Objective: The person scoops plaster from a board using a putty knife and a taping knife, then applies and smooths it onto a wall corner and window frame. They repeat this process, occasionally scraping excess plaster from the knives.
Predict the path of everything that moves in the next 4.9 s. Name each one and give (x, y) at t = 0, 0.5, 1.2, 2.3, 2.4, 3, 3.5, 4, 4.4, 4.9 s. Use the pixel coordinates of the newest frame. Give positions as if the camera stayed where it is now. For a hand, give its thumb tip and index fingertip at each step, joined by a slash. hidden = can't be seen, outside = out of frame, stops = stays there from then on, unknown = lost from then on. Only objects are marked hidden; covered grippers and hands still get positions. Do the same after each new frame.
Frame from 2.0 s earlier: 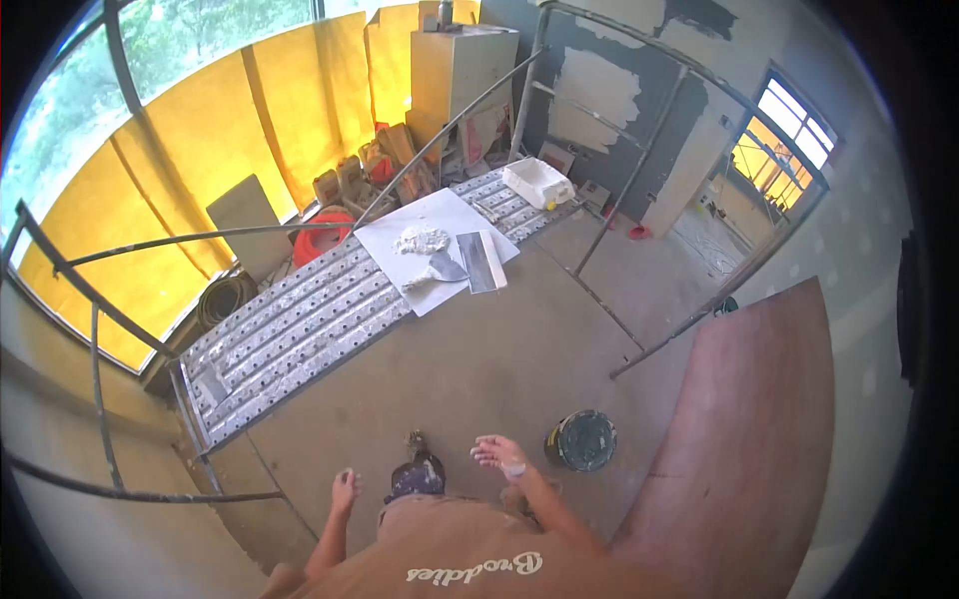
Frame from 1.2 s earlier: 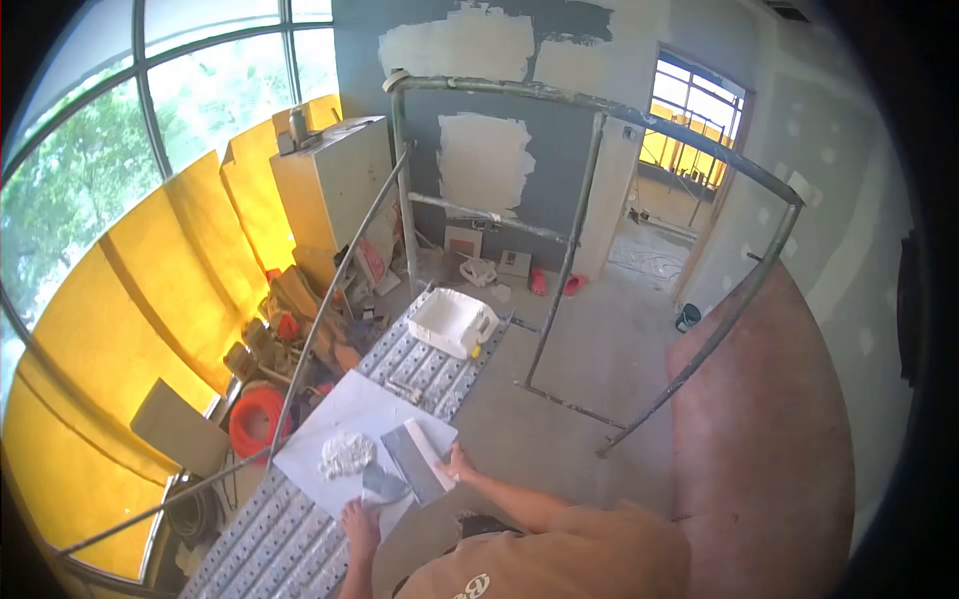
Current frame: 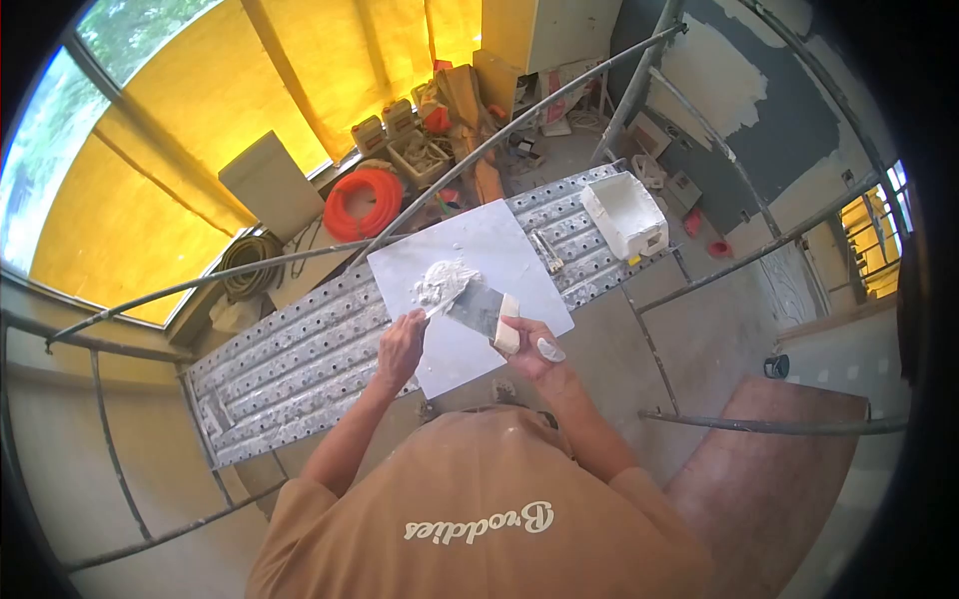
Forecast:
small putty knife: (437, 308) (418, 313) (419, 276) (412, 318) (423, 317) (402, 347) (467, 294) (517, 254) (505, 211) (432, 265)
wide taping knife with pale handle: (485, 313) (529, 305) (516, 322) (469, 336) (459, 349) (474, 311) (387, 319) (355, 341) (414, 387) (466, 425)
left hand: (423, 322)/(420, 315) (389, 321)/(390, 306) (393, 280)/(391, 274) (415, 338)/(420, 353) (426, 345)/(430, 359) (422, 372)/(395, 351) (409, 336)/(428, 340) (352, 370)/(355, 370) (379, 417)/(382, 407) (435, 457)/(442, 440)
right hand: (507, 313)/(495, 308) (550, 307)/(540, 297) (527, 321)/(512, 306) (519, 341)/(504, 328) (501, 351)/(487, 337) (496, 307)/(489, 302) (424, 352)/(428, 339) (537, 263)/(543, 262) (513, 204)/(512, 197) (442, 258)/(442, 255)

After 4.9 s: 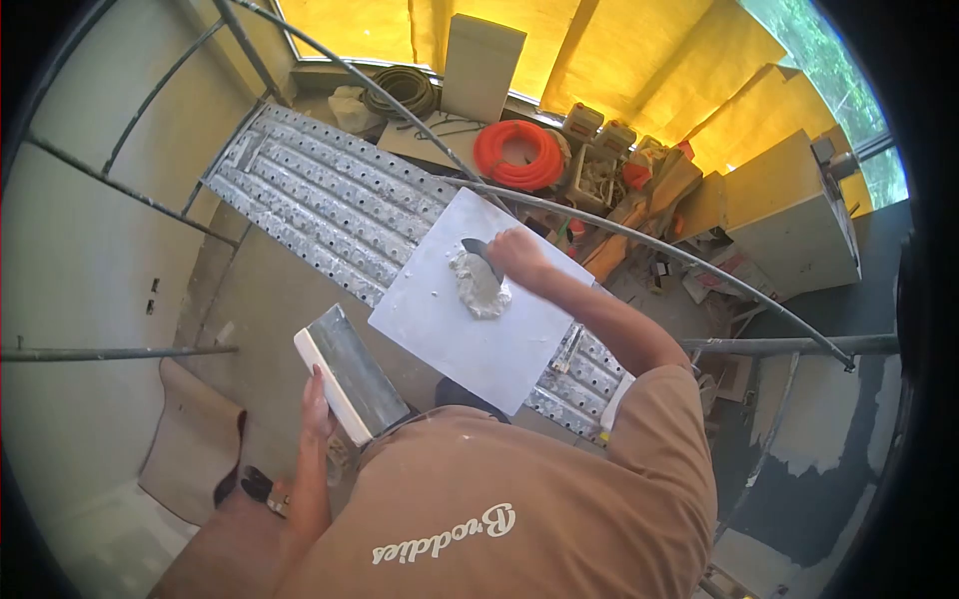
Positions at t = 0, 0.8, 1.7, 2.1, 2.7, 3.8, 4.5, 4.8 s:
small putty knife: (484, 253) (440, 251) (511, 323) (521, 331) (507, 314) (529, 336) (466, 383) (481, 311)
wide taping knife with pale handle: (349, 376) (333, 401) (413, 329) (460, 304) (449, 304) (307, 294) (301, 290) (306, 284)
left hand: (313, 363)/(334, 359) (297, 394)/(318, 394) (398, 314)/(408, 310) (450, 285)/(464, 293) (436, 290)/(439, 283) (292, 277)/(303, 274) (285, 272)/(297, 271) (292, 265)/(305, 264)
right hand: (500, 258)/(504, 256) (439, 224)/(431, 223) (523, 353)/(522, 330) (538, 364)/(537, 340) (509, 343)/(501, 339) (538, 348)/(539, 356) (470, 395)/(466, 399) (481, 316)/(475, 322)

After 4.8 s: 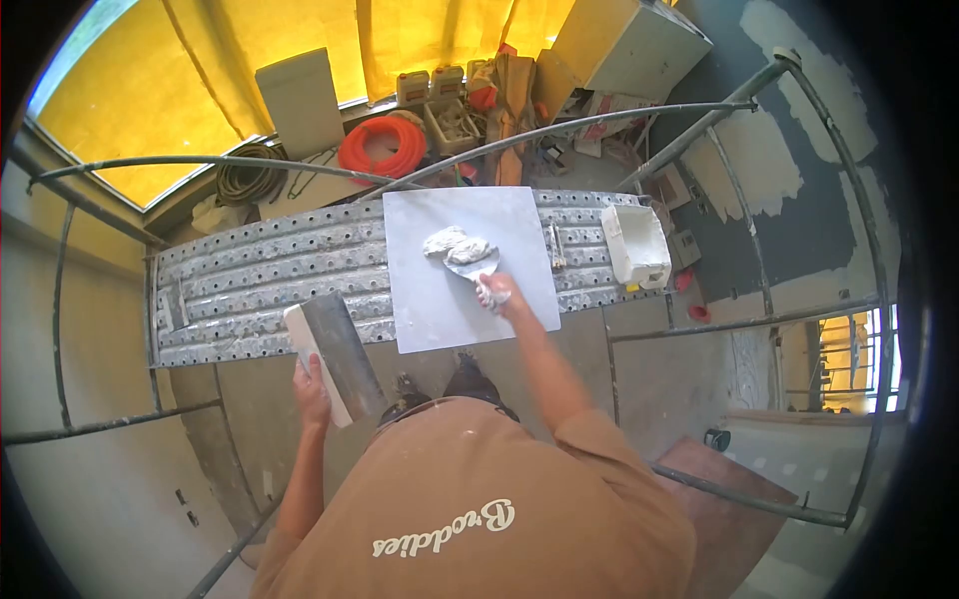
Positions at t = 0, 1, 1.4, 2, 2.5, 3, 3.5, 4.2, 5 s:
small putty knife: (478, 271) (470, 275) (473, 249) (463, 251) (484, 261) (507, 285) (502, 272) (458, 239) (500, 243)
wide taping knife with pale handle: (334, 359) (370, 373) (364, 368) (400, 316) (405, 332) (429, 327) (431, 323) (370, 298) (395, 283)
left hand: (311, 353)/(317, 346) (342, 369)/(347, 363) (338, 363)/(345, 354) (375, 304)/(381, 303) (384, 320)/(389, 319) (404, 316)/(407, 314) (406, 314)/(409, 313) (349, 289)/(355, 291) (380, 259)/(394, 267)
right hand: (482, 274)/(480, 282) (496, 288)/(483, 275) (489, 261)/(480, 254) (481, 277)/(466, 266) (501, 288)/(488, 274) (532, 308)/(515, 290) (524, 283)/(512, 271) (475, 252)/(471, 245) (518, 276)/(507, 254)

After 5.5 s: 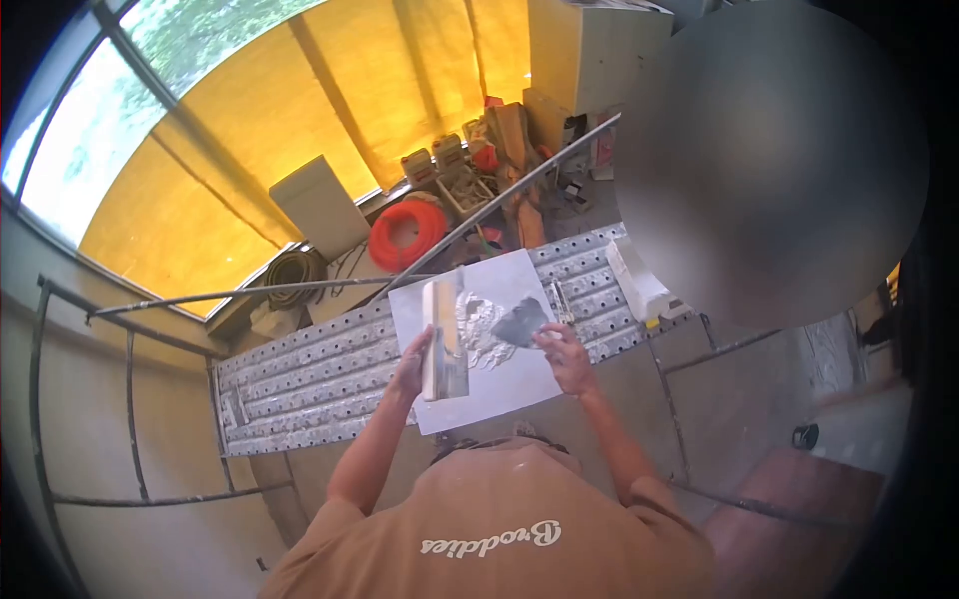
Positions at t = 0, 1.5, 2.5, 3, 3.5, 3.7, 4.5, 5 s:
small putty knife: (527, 326) (550, 395) (484, 321) (375, 434) (304, 575) outside outside outside
wide taping knife with pale handle: (444, 335) (392, 359) (432, 359) (365, 459) outside outside outside outside
left hand: (426, 324)/(444, 328) (371, 344)/(386, 344) (408, 356)/(428, 343) (338, 475)/(350, 455) outside outside outside outside
right hand: (551, 351)/(537, 333) (559, 399)/(555, 396) (519, 328)/(502, 318) (411, 420)/(397, 423) (342, 584)/(329, 583) outside outside outside

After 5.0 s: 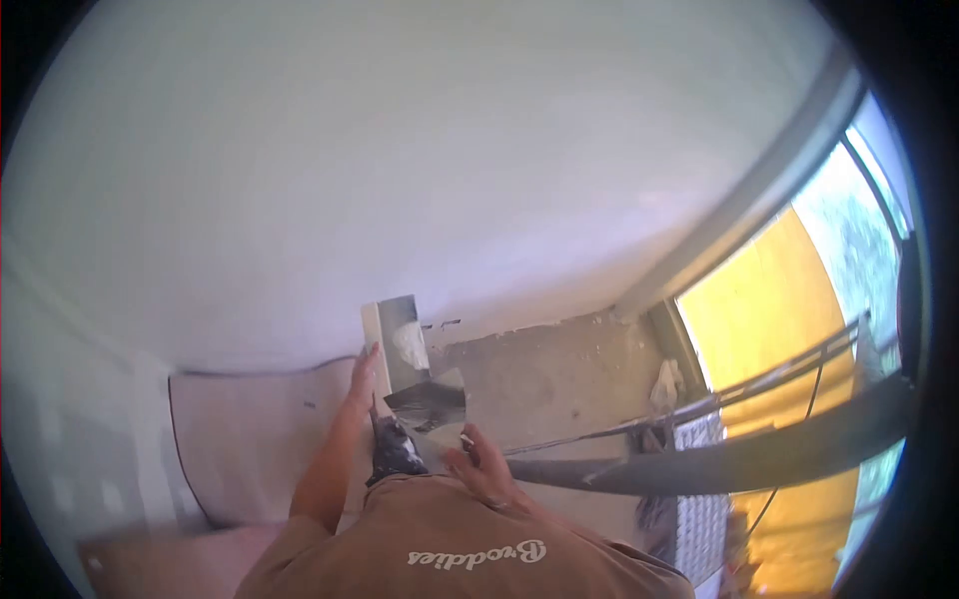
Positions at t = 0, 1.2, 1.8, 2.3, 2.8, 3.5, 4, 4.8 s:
small putty knife: (436, 415) (617, 356) (696, 321) (714, 303) (721, 273) (729, 288) (698, 255) (717, 255)
wide taping knife with pale handle: (396, 347) (625, 320) (670, 322) (717, 260) (729, 261) (724, 270) (736, 289) (743, 247)
left hand: (375, 338)/(383, 334) (626, 300)/(629, 304) (677, 307)/(674, 324) (715, 245)/(716, 255) (729, 261)/(726, 258) (716, 265)/(715, 269) (698, 251)/(696, 255) (717, 252)/(715, 256)
right hand: (448, 446)/(448, 431) (610, 366)/(608, 363) (690, 340)/(702, 329) (705, 302)/(717, 306) (730, 268)/(723, 268) (734, 275)/(724, 276) (747, 291)/(739, 290) (747, 258)/(745, 246)

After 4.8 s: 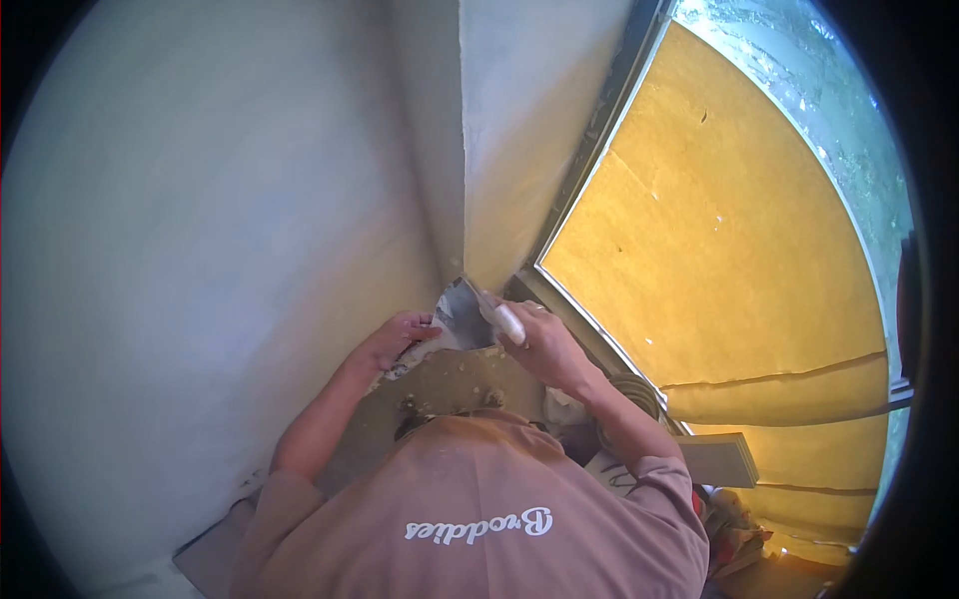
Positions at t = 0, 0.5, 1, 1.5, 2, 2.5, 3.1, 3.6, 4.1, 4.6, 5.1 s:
small putty knife: (450, 325) (438, 316) (355, 328) (339, 326) (335, 326) (345, 317) (349, 330) (341, 320) (365, 253) (449, 277) (370, 381)
wide taping knife with pale handle: (491, 310) (502, 313) (493, 280) (569, 229) (597, 87) (583, 184) (594, 26) (551, 15) (480, 321) (509, 302) (509, 277)
left hand: (439, 327)/(447, 326) (421, 316)/(435, 313) (342, 333)/(352, 322) (323, 337)/(335, 326) (324, 335)/(336, 323) (330, 332)/(343, 318) (334, 341)/(348, 330) (327, 331)/(342, 323) (362, 280)/(366, 258) (431, 288)/(447, 272) (368, 395)/(362, 382)
right hand: (510, 337)/(496, 302) (520, 342)/(507, 313) (496, 266)/(497, 262) (579, 217)/(583, 203) (587, 116)/(602, 101) (590, 178)/(595, 164) (599, 51)/(614, 31) (549, 67)/(567, 26) (520, 318)/(517, 303) (555, 302)/(539, 281) (523, 265)/(523, 251)

